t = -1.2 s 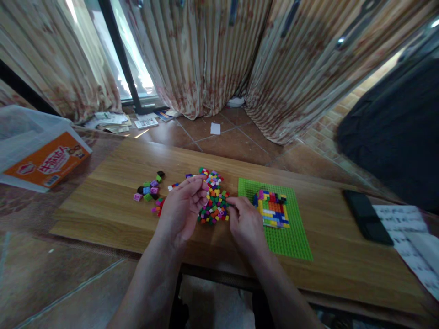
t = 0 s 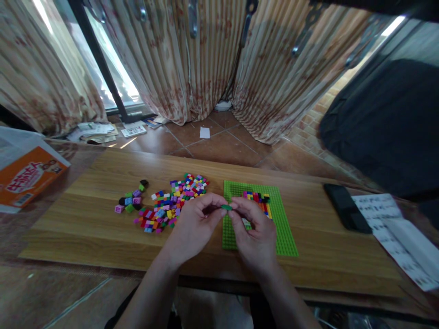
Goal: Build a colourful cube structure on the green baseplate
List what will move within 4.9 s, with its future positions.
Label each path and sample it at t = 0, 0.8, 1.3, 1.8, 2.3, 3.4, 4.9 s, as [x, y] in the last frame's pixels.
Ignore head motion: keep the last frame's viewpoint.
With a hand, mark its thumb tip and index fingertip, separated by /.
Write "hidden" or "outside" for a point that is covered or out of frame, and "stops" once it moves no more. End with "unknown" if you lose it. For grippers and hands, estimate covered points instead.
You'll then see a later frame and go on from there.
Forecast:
small green brick: [229, 207] [238, 206] [278, 195] [271, 204] stops
left hand: [226, 211]/[231, 208] [232, 205]/[227, 204] [230, 205]/[223, 203] [237, 204]/[230, 203] [232, 204]/[228, 203] stops
right hand: [232, 212]/[230, 200] [241, 208]/[235, 200] [279, 198]/[278, 194] [272, 204]/[271, 205] [272, 207]/[269, 204] [269, 204]/[268, 204] [270, 202]/[273, 197]

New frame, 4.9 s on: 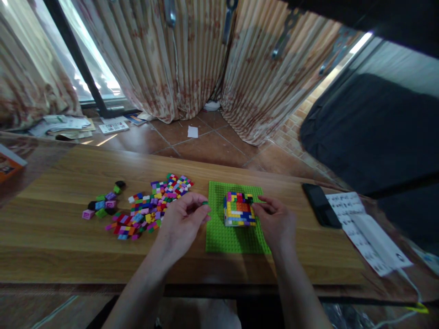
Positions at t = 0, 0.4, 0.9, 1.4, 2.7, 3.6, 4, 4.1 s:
small green brick: [205, 203] [207, 204] [226, 217] [232, 221] [233, 207] [240, 210] [253, 201] [251, 200]
left hand: [211, 206]/[209, 206] [215, 207]/[211, 207] [229, 220]/[234, 218] [232, 226]/[239, 226] [236, 209]/[236, 205] [237, 211]/[239, 208] [235, 213]/[237, 211] [235, 213]/[238, 212]
right hand: [253, 203]/[256, 198] [253, 201]/[256, 193] [249, 197]/[252, 189] [249, 198]/[250, 187] [239, 210]/[235, 205] [244, 213]/[239, 209] [253, 203]/[253, 202] [251, 202]/[251, 201]

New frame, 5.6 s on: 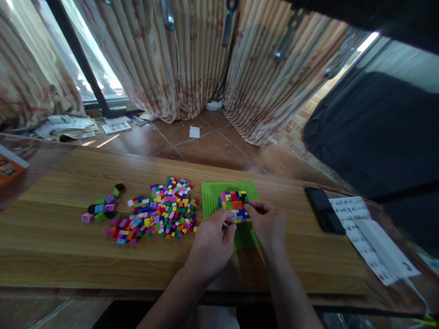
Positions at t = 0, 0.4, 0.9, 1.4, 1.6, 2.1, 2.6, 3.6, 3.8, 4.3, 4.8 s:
small yellow brick: hidden hidden hidden hidden hidden hidden hidden hidden hidden [144, 223] [181, 212]
left hand: [233, 226]/[238, 217] [233, 226]/[238, 217] [233, 226]/[239, 218] [233, 228]/[240, 219] [234, 227]/[240, 220] [234, 225]/[240, 221] [228, 224]/[226, 207] [102, 184]/[101, 182] [98, 188]/[98, 184] [90, 191]/[93, 186] [128, 190]/[129, 185]
right hand: [247, 204]/[247, 204] [243, 203]/[244, 203] [244, 202]/[244, 203] [246, 203]/[243, 203] [244, 201]/[241, 200] [241, 200]/[238, 201] [250, 204]/[249, 221] [179, 232]/[172, 231] [160, 233]/[154, 227] [144, 225]/[143, 221] [181, 219]/[182, 210]

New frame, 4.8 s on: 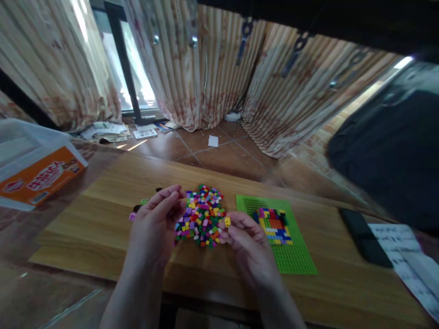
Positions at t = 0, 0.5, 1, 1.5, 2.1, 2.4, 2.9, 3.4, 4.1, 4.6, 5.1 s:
small yellow brick: [227, 221] [302, 217] [293, 223] [283, 220] [281, 221] [280, 221] hidden hidden hidden hidden hidden
small yellow brick: [228, 241] [228, 241] [228, 241] [228, 241] [228, 241] [228, 241] [228, 241] [228, 241] [225, 239] [239, 229] [283, 219]
left hand: [184, 196]/[180, 190] [250, 220]/[247, 217] [260, 228]/[260, 224] [261, 229]/[261, 226] [259, 229]/[261, 228] [258, 230]/[260, 229] [256, 227]/[258, 226] [206, 192]/[204, 189] [179, 195]/[181, 188] [193, 196]/[197, 191] [205, 199]/[210, 195]
right hand: [229, 228]/[227, 219] [303, 220]/[300, 214] [298, 224]/[292, 222] [287, 221]/[281, 222] [286, 221]/[282, 223] [284, 220]/[280, 222] [313, 217]/[307, 217] [265, 232]/[260, 230] [226, 241]/[220, 237] [245, 232]/[236, 228] [288, 220]/[283, 219]

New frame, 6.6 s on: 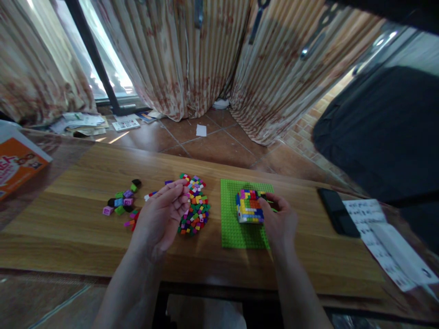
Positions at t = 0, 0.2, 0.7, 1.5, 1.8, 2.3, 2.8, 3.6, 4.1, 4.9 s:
small magenta brick: hidden hidden hidden hidden [196, 229] [193, 233] [192, 233] [228, 213] [234, 211] [232, 216]
small green brick: hidden hidden hidden hidden hidden hidden hidden [225, 211] [171, 254] [171, 254]
left hand: [182, 188]/[185, 183] [182, 188]/[186, 183] [183, 189]/[186, 182] [176, 187]/[179, 182] [166, 187]/[169, 180] [161, 187]/[161, 180] [165, 187]/[166, 180] [222, 206]/[225, 217] [233, 210]/[233, 221] [230, 208]/[223, 219]
right hand: [260, 197]/[263, 194] [260, 198]/[263, 195] [259, 197]/[262, 196] [277, 198]/[273, 195] [205, 230]/[199, 229] [196, 237]/[192, 234] [196, 235]/[195, 238] [229, 217]/[228, 214] [233, 217]/[231, 214] [237, 218]/[233, 218]

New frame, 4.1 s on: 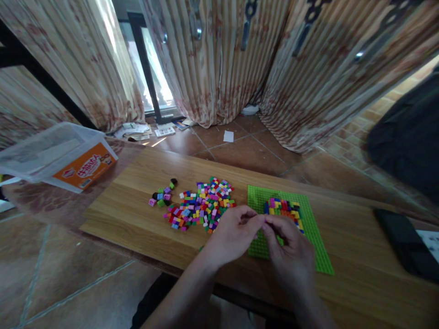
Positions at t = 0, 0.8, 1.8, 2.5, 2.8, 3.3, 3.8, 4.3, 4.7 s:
small magenta brick: [265, 218] [263, 222] [305, 213] [292, 213] [296, 214] hidden hidden hidden hidden
left hand: [264, 216]/[263, 228] [261, 214]/[253, 224] [243, 198]/[239, 204] [242, 198]/[238, 203] [242, 197]/[238, 203] [243, 198]/[238, 203] [242, 198]/[239, 204] [247, 201]/[243, 208] [253, 209]/[251, 207]
right hand: [264, 224]/[261, 220] [268, 225]/[263, 225] [309, 214]/[305, 212] [296, 214]/[292, 212] [297, 214]/[294, 214] [304, 211]/[301, 208] [294, 210]/[296, 207] [292, 207]/[295, 207] [315, 208]/[309, 208]

